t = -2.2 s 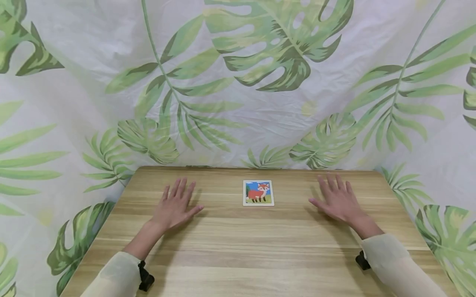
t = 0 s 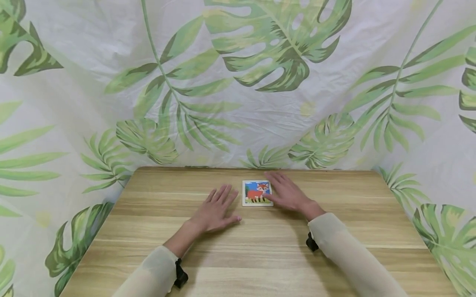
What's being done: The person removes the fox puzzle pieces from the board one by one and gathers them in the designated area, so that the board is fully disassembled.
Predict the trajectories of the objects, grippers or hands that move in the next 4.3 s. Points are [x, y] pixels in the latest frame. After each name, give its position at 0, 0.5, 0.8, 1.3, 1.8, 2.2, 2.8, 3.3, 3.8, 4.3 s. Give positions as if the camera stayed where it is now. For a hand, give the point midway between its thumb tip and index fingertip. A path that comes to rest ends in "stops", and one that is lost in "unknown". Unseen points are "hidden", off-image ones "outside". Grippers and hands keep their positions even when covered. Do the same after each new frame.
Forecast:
right hand: [255, 183] [250, 184] [250, 183] [246, 182] [243, 184] stops

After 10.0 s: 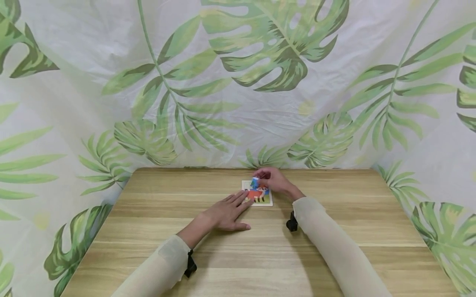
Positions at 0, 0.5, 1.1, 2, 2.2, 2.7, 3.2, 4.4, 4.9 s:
blue sky and tree puzzle piece: [255, 182] [264, 182] [277, 184] [292, 185] [294, 186] [294, 186] [293, 187] [292, 189] hidden
right hand: [247, 178] [255, 178] [268, 180] [283, 182] [284, 182] [284, 183] [284, 184] [274, 180] [264, 181]

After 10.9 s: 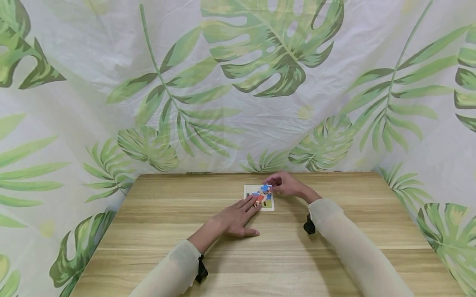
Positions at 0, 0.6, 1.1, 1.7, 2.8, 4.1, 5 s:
blue puzzle piece with fox ear: [266, 188] [277, 189] [286, 188] [298, 189] [311, 191] stops
right hand: [258, 186] [268, 186] [276, 186] [288, 186] [301, 189] [300, 189] [290, 184]

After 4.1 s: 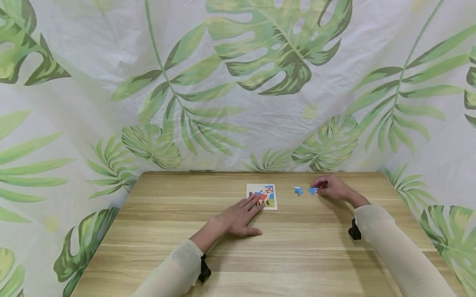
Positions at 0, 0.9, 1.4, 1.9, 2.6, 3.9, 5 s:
right hand: [304, 189] [293, 183] [281, 183] [268, 185] [259, 189] stops

